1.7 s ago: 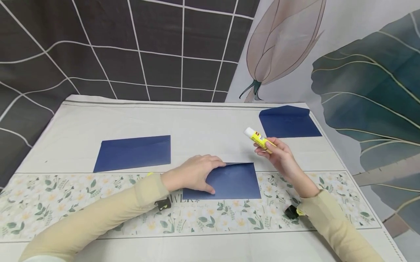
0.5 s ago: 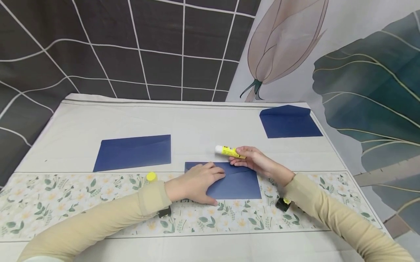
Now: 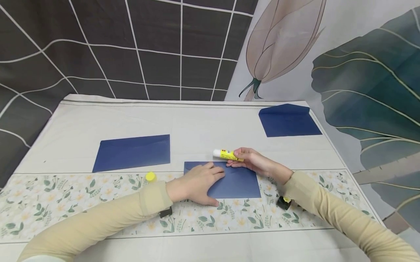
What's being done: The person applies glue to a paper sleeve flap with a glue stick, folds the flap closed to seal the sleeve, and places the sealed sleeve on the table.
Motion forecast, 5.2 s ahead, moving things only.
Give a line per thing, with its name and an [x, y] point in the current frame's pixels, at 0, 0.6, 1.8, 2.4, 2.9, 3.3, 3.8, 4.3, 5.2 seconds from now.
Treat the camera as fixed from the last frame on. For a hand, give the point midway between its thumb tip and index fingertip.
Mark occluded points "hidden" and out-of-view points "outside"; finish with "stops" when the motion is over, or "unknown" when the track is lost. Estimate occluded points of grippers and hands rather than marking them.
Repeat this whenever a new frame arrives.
left hand: [225, 190] [228, 190] [221, 190] [212, 188] [203, 185] [201, 188] [211, 182] [235, 187] [209, 176]

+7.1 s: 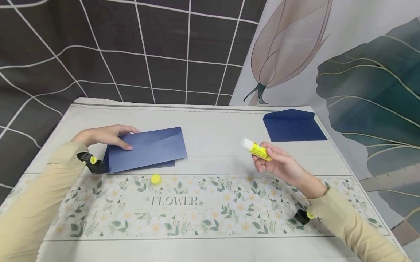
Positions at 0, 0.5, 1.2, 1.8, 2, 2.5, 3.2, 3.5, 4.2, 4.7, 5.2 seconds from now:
yellow and white glue stick: [257, 150] [260, 153] [261, 155] [268, 153] [271, 155] [271, 166] [276, 173] [278, 175] [276, 171] stops
dark blue paper envelope: [146, 150] [142, 151] stops
dark blue paper envelope: [294, 127] [294, 127] [294, 127] [294, 127] [294, 127] [294, 127] [295, 127] [295, 127] [282, 121] [259, 128] [232, 147]
left hand: [139, 142] [132, 145] [135, 145] [186, 133] [210, 127] [254, 114] [270, 114] [269, 116] [261, 104] [237, 102] [206, 122]
right hand: [266, 152] [270, 156] [271, 157] [276, 156] [281, 157] [281, 166] [286, 174] [288, 175] [286, 171] stops

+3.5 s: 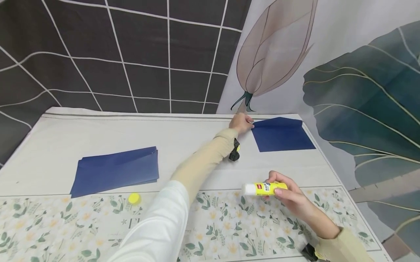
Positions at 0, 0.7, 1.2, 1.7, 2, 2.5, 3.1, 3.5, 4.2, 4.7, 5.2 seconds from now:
yellow and white glue stick: [265, 189] [262, 185] [264, 184] [262, 183] [258, 183] [255, 182] [253, 177] [249, 170] [239, 173] [243, 175] [229, 173]
dark blue paper envelope: [282, 135] [270, 129] [246, 138] [218, 158] [212, 176] [208, 189] stops
left hand: [257, 123] [248, 111] [222, 111] [190, 132] [182, 148] [178, 162] [185, 177] [194, 217] [195, 224] [195, 227] [194, 228]
right hand: [275, 189] [273, 186] [274, 185] [272, 185] [269, 185] [265, 185] [262, 178] [257, 170] [241, 173] [244, 174] [232, 174]

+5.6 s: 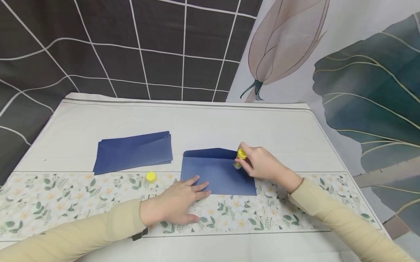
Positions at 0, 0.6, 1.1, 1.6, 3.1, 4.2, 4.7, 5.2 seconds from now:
yellow and white glue stick: [240, 159] [228, 157] [220, 158] [191, 156] [216, 156] [228, 155] [200, 156] [207, 156]
right hand: [240, 159] [229, 157] [220, 158] [193, 156] [216, 157] [229, 155] [200, 156] [207, 155]

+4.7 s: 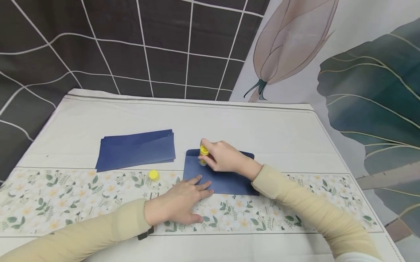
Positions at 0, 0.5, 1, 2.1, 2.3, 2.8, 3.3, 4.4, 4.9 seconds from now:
yellow and white glue stick: [203, 155] [211, 155] [221, 158] [234, 156] [242, 153] [248, 143] [249, 140] [228, 149] [228, 153]
left hand: [211, 207] [211, 206] [211, 208] [209, 199] [214, 181] [215, 163] [218, 168] [226, 181] [229, 183]
right hand: [204, 155] [210, 155] [221, 158] [238, 156] [247, 153] [255, 143] [256, 141] [236, 149] [236, 153]

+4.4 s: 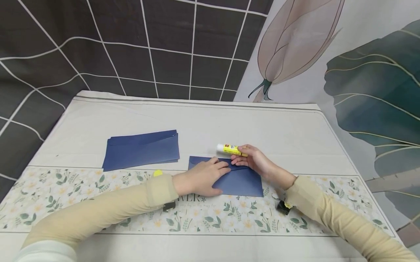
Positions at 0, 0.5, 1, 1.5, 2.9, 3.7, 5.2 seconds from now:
yellow and white glue stick: [232, 150] [232, 154] [233, 155] [240, 156] [245, 155] [248, 155] [247, 151]
left hand: [229, 182] [233, 183] [234, 184] [225, 182] [206, 181] [206, 174] [219, 174]
right hand: [239, 150] [240, 153] [242, 154] [247, 155] [253, 154] [256, 154] [255, 150]

